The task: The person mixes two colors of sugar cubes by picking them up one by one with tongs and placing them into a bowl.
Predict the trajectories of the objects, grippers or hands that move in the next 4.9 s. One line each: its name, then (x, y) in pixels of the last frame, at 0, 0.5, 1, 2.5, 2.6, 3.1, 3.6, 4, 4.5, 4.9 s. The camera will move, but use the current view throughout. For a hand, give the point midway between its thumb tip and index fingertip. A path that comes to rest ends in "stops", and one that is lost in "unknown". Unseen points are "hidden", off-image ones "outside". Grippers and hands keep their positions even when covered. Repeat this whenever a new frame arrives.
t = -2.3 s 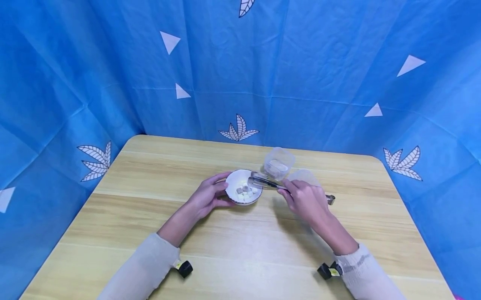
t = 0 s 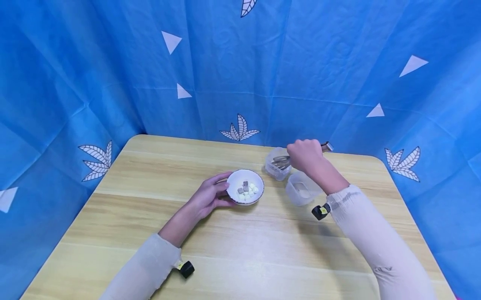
metal tongs: (301, 156) (295, 151) (289, 150) (310, 163) (311, 163) (313, 168) (307, 181) (301, 189) (300, 189) (310, 177)
brown sugar cube: hidden hidden hidden hidden (274, 158) (272, 156) (263, 169) (257, 180) (249, 181) (249, 181)
right hand: (294, 157) (286, 152) (279, 152) (298, 161) (299, 162) (303, 168) (296, 180) (289, 188) (287, 187) (296, 174)

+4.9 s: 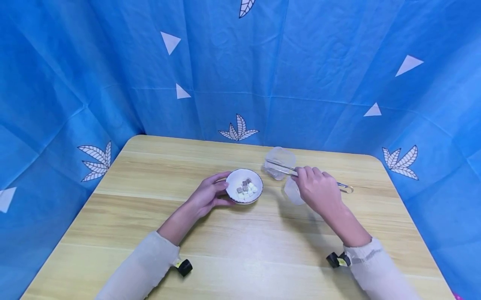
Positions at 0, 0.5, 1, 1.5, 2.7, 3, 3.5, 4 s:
metal tongs: (308, 176) (317, 157) (299, 148) (292, 146) (294, 151) (296, 152) (305, 155) (311, 157)
right hand: (294, 173) (305, 159) (291, 150) (283, 151) (284, 158) (285, 156) (299, 159) (300, 161)

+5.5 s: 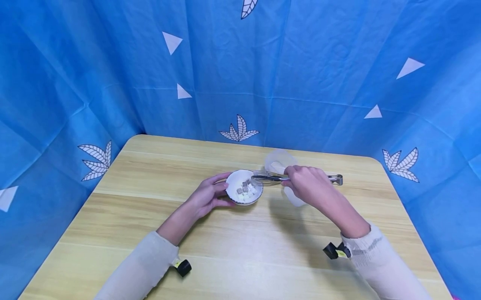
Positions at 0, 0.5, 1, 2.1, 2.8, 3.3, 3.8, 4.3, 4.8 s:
metal tongs: (296, 179) (312, 161) (313, 152) (304, 151) (304, 152) (306, 152) (304, 154) (309, 154) (313, 156)
right hand: (283, 180) (298, 162) (302, 161) (292, 159) (293, 161) (294, 160) (293, 162) (298, 161) (298, 162)

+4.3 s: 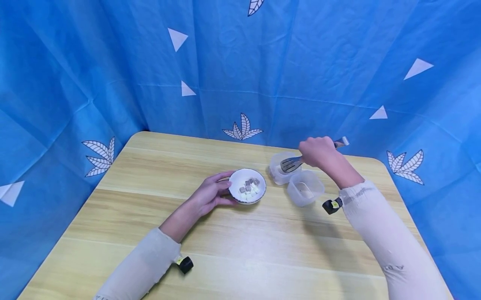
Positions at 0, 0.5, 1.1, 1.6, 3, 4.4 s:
metal tongs: (313, 154) (317, 156) (303, 163) (295, 169) (317, 151) (302, 152)
right hand: (302, 161) (302, 162) (289, 171) (284, 178) (301, 156) (296, 161)

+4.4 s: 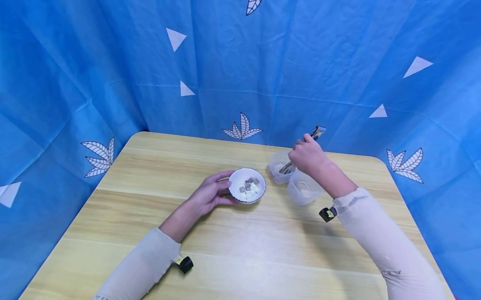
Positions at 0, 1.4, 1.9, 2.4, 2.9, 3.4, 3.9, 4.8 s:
metal tongs: (301, 152) (316, 156) (306, 162) (297, 169) (297, 168) (315, 155) (316, 148) (303, 153)
brown sugar cube: hidden (276, 163) (262, 167) (258, 177) (246, 193) stops
right hand: (295, 160) (307, 156) (293, 160) (284, 168) (283, 168) (301, 153) (301, 151) (296, 157)

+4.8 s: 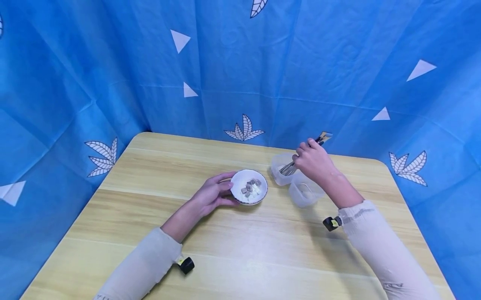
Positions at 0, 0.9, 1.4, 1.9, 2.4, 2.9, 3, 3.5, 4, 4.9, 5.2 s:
metal tongs: (305, 154) (302, 155) (308, 158) (315, 161) (320, 164) (319, 168) (316, 171) (307, 177) (307, 176) (328, 160) (325, 152)
brown sugar cube: hidden hidden hidden (283, 172) (280, 168) (273, 168) (269, 170) (263, 180) (261, 187) stops
right hand: (298, 159) (295, 160) (302, 162) (306, 159) (312, 161) (306, 164) (304, 166) (293, 174) (291, 174) (315, 155) (311, 150)

